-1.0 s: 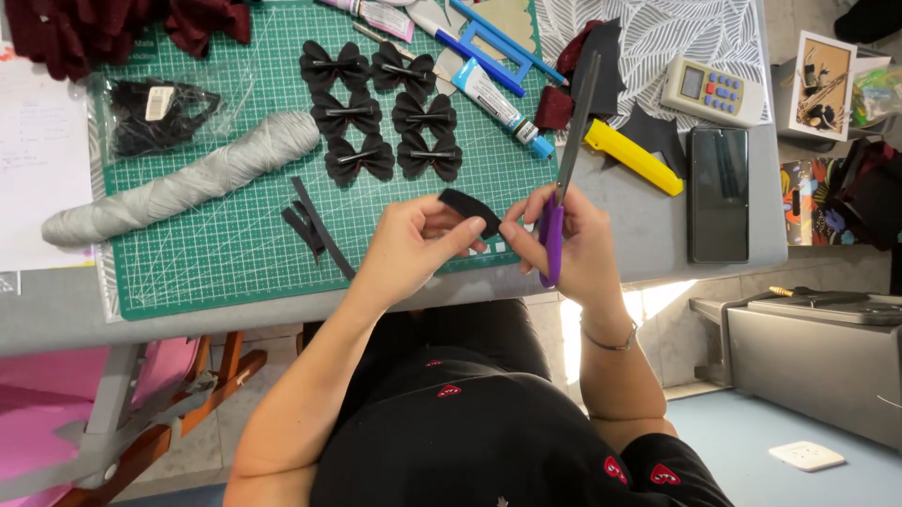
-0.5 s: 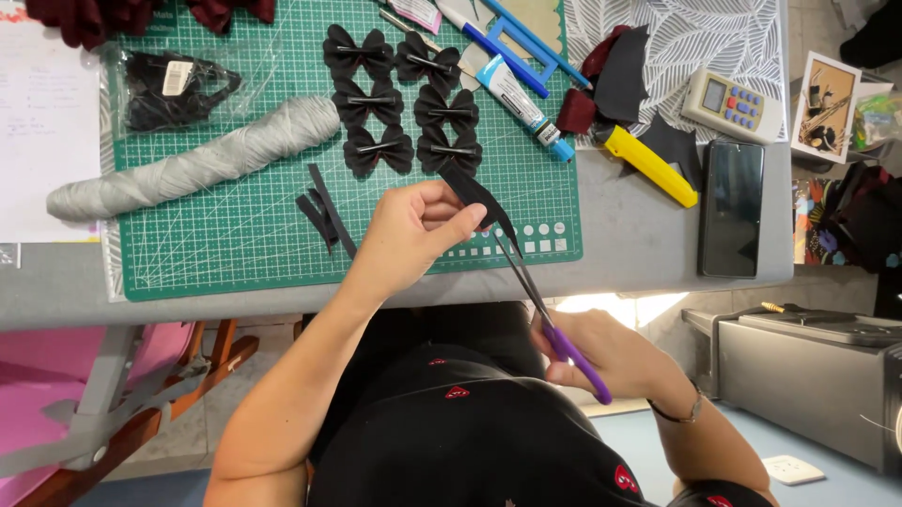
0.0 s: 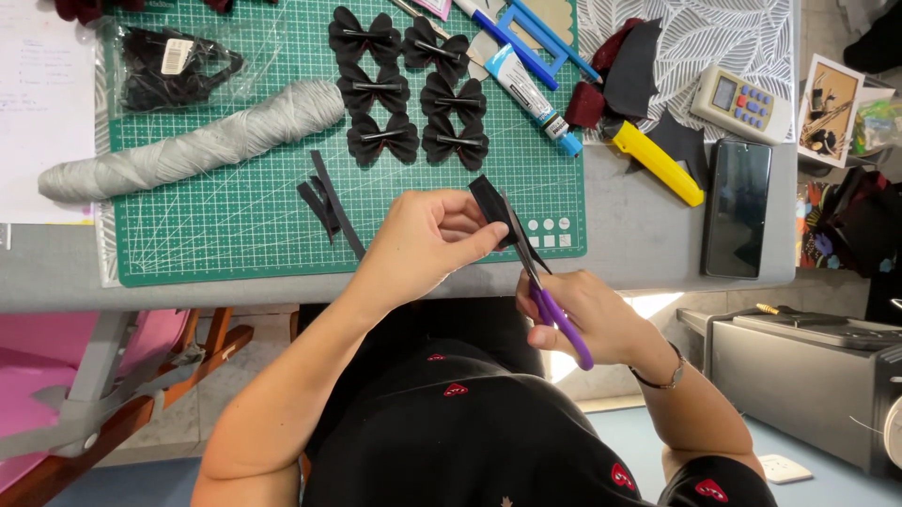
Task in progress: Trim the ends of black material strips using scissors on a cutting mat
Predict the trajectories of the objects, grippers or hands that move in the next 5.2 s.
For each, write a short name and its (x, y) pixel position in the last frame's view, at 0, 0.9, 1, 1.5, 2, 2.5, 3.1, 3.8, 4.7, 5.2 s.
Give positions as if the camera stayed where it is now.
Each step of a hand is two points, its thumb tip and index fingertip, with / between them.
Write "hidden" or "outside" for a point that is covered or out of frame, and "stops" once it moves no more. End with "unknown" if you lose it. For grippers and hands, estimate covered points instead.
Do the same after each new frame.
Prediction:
right hand: (518, 340)/(531, 318) (499, 339)/(496, 298) (483, 331)/(491, 295) (474, 323)/(489, 297) (481, 327)/(491, 302) (529, 354)/(541, 320) (530, 347)/(543, 318) (527, 343)/(550, 321) (527, 339)/(553, 321) (521, 335)/(549, 315)

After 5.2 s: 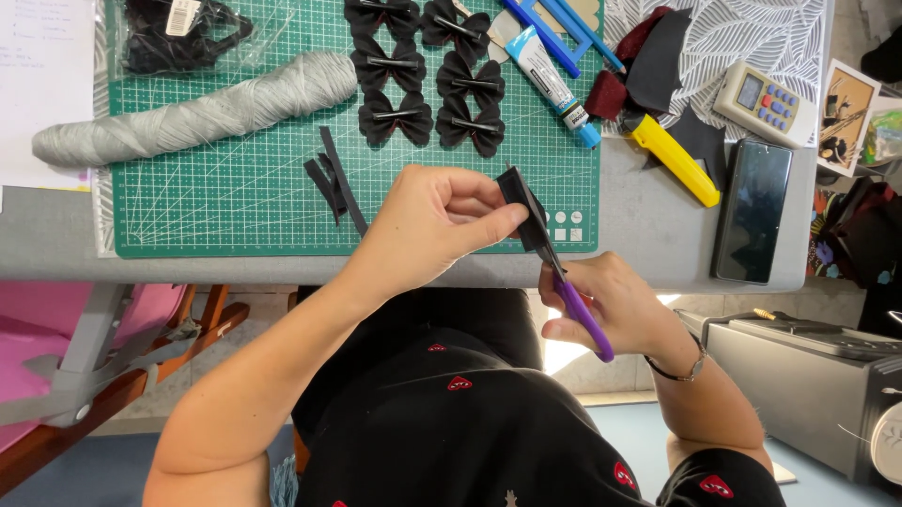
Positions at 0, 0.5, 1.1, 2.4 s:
purple-handled scissors: (552, 261) (553, 260) (553, 259) (559, 212)
wide black fabric strip: (523, 210) (522, 209) (532, 230) (502, 208)
left hand: (519, 218)/(515, 214) (516, 219)/(514, 210) (523, 216)/(518, 215) (495, 195)/(496, 191)
right hand: (529, 330)/(558, 311) (531, 328)/(561, 316) (529, 337)/(553, 307) (533, 274)/(557, 273)

